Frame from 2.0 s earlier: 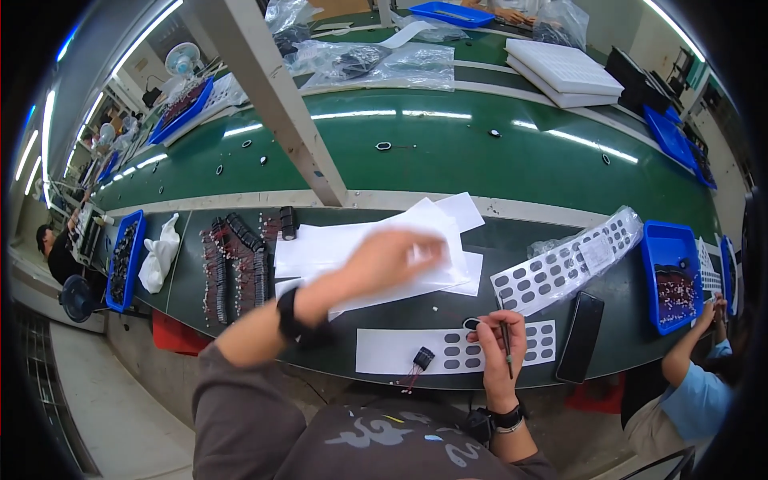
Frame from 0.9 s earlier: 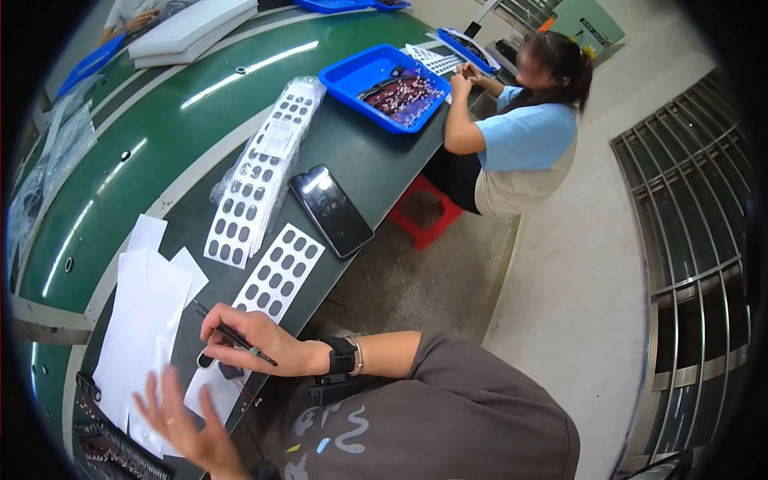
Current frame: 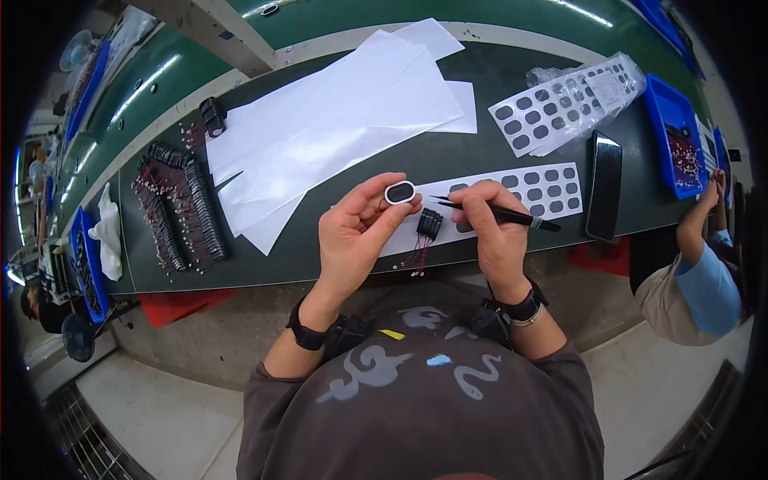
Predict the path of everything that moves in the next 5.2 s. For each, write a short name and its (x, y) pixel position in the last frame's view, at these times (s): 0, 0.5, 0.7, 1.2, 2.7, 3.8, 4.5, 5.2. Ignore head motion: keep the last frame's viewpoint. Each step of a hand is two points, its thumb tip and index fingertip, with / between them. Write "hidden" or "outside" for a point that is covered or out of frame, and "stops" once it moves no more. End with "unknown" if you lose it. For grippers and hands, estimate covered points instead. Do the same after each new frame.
black tweezers: (498, 214) (486, 213) (486, 213) (472, 242) (489, 208) stops
right hand: (464, 203)/(456, 193) (446, 199)/(446, 192) (447, 202)/(446, 196) (433, 228)/(437, 225) (467, 195)/(464, 200) stops

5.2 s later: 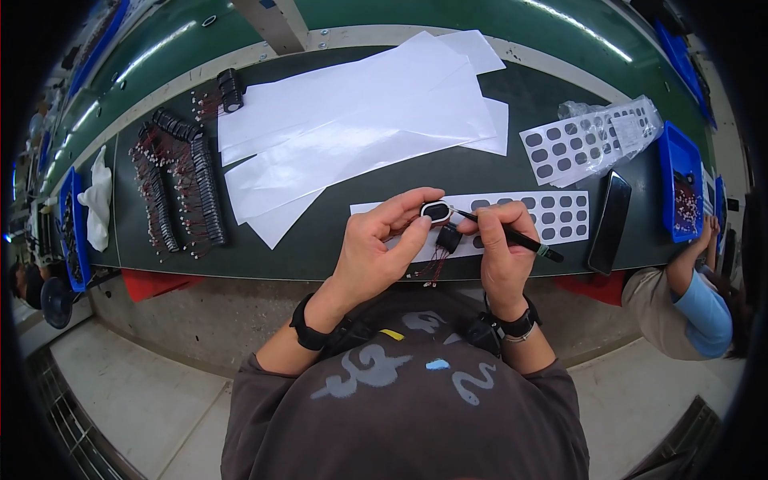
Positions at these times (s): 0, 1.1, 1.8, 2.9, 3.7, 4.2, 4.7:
black tweezers: (510, 234) (519, 235) (488, 225) (496, 262) (506, 232) (539, 258) (512, 242)
small oval speaker: (436, 212) (424, 209) (444, 219) (433, 177) (373, 5) stops
stack of black speakers with red wires: (449, 239) (449, 239) (449, 239) (449, 239) (451, 229) (420, 202) (454, 227)
left hand: (424, 223)/(434, 193) (394, 203)/(417, 184) (400, 193)/(424, 176) (390, 162)/(405, 162) (439, 236)/(463, 211) (420, 214)/(427, 185) (455, 248)/(457, 216)
right hand: (485, 215)/(481, 219) (496, 220)/(483, 215) (437, 226)/(446, 193) (477, 235)/(474, 226) (470, 223)/(476, 211) (523, 241)/(518, 222) (473, 237)/(482, 228)

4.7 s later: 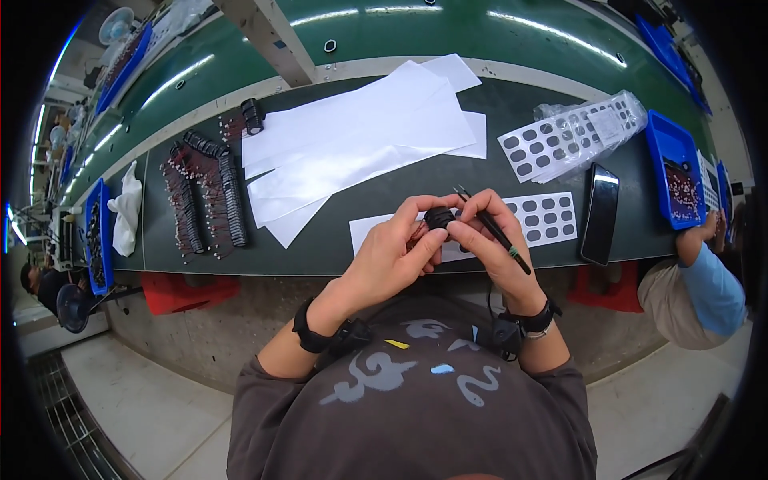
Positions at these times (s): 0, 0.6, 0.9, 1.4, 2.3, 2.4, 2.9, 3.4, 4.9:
black tweezers: (493, 229) (488, 234) (520, 239) (507, 245) (526, 233) (525, 233) (526, 238) (517, 203) (515, 199)
stack of black speakers with red wires: (439, 220) (436, 218) (407, 121) (423, 157) (448, 218) stops
left hand: (442, 238)/(444, 212) (437, 231)/(445, 199) (413, 130)/(411, 105) (348, 6)/(343, 8) (447, 231)/(454, 206) (448, 230)/(454, 203) (449, 227)/(453, 201) (448, 224)/(454, 199) (449, 231)/(454, 206)
right hand: (457, 227)/(465, 219) (456, 223)/(459, 220) (498, 216)/(489, 220) (487, 225)/(479, 227) (490, 230)/(498, 234) (489, 231)/(498, 235) (489, 236)/(496, 238) (502, 191)/(497, 205) (491, 191)/(488, 204)

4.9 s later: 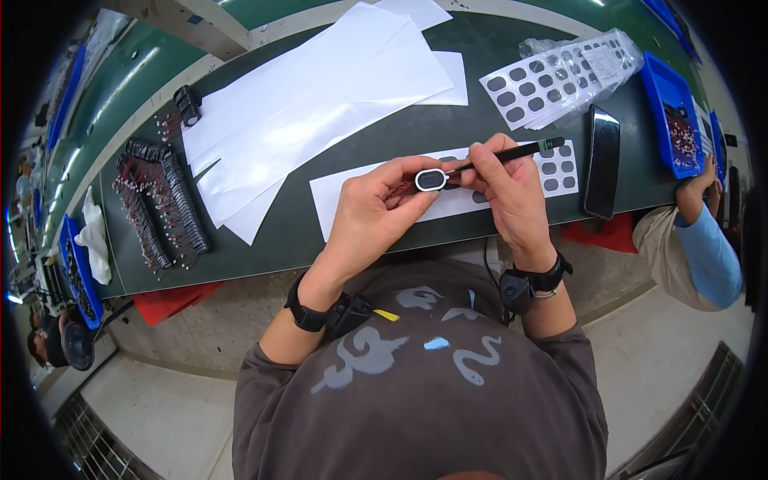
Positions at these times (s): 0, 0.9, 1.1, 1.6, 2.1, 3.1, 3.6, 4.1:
black tweezers: (509, 155) (516, 172) (445, 242) (469, 193) outside (520, 167) (518, 159) (512, 153)
small oval speaker: (430, 180) (426, 177) (420, 172) (423, 175) outside stops
left hand: (432, 198)/(436, 167) (428, 192)/(432, 161) (421, 189)/(427, 156) (428, 187)/(422, 163) (429, 186)/(431, 154) stops
right hand: (478, 147)/(476, 161) (495, 164)/(478, 152) (429, 224)/(415, 191) (440, 176)/(445, 161) outside (475, 158)/(486, 168) (490, 139)/(488, 162) (482, 135)/(479, 156)

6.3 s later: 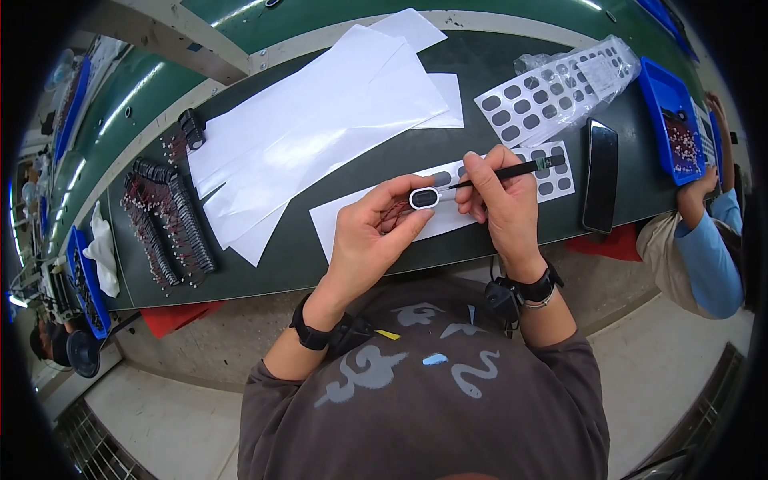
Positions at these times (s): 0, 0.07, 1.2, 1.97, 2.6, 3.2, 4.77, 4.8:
black tweezers: (508, 173) (508, 174) (507, 182) (509, 207) (455, 225) (514, 122) (510, 176) (512, 176)
stack of black speakers with red wires: (420, 200) (420, 201) (419, 199) (417, 194) (379, 168) (387, 172) (409, 191) (409, 190)
small oval speaker: (424, 198) (424, 199) (422, 197) (438, 191) (414, 197) (441, 102) hidden hidden
left hand: (424, 217)/(424, 181) (425, 216)/(425, 180) (422, 212)/(424, 178) (418, 207)/(421, 172) (363, 173)/(373, 149) (381, 181)/(382, 153) (408, 207)/(409, 176) (409, 207)/(409, 176)
right hand: (474, 156)/(477, 180) (473, 158)/(477, 180) (482, 168)/(473, 180) (475, 186)/(457, 164) (444, 208)/(431, 187) (463, 106)/(449, 98) (464, 172)/(474, 180) (465, 173)/(474, 180)

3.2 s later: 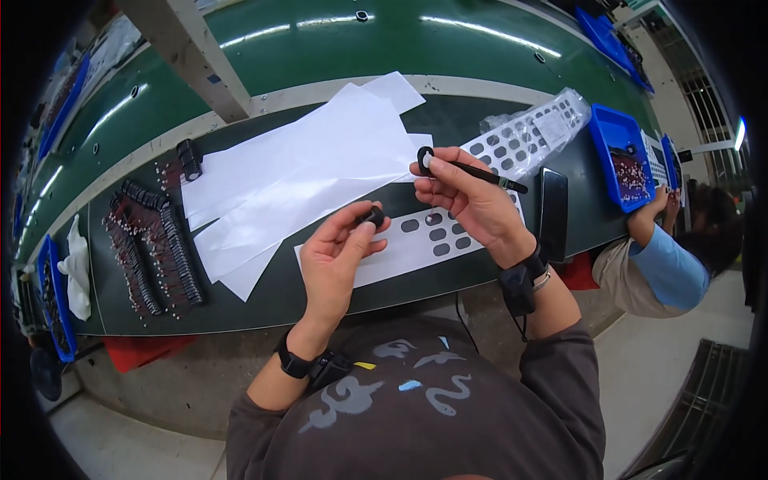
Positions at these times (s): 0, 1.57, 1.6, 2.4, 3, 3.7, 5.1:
black tweezers: (480, 174) (475, 220) (476, 219) (481, 218) (481, 251) (479, 215) (467, 211)
stack of black speakers with red wires: (372, 217) (388, 235) stops
small oval speaker: (426, 160) hidden hidden (280, 57) (280, 57) (280, 57) hidden
oval mesh sticker with white rim: hidden (436, 225) (436, 225) (436, 225) (404, 266) (410, 231) (401, 235)
left hand: (368, 225)/(368, 201) (387, 249)/(388, 222) (388, 249)/(388, 222) (389, 245)/(389, 216) (389, 251)/(389, 220) (390, 252)/(387, 218) (389, 253)/(382, 207)
right hand: (438, 162)/(427, 155) (436, 218)/(443, 224) (436, 218)/(444, 225) (448, 211)/(453, 219) (438, 247)/(447, 253) (451, 204)/(452, 218) (445, 200)/(444, 218)

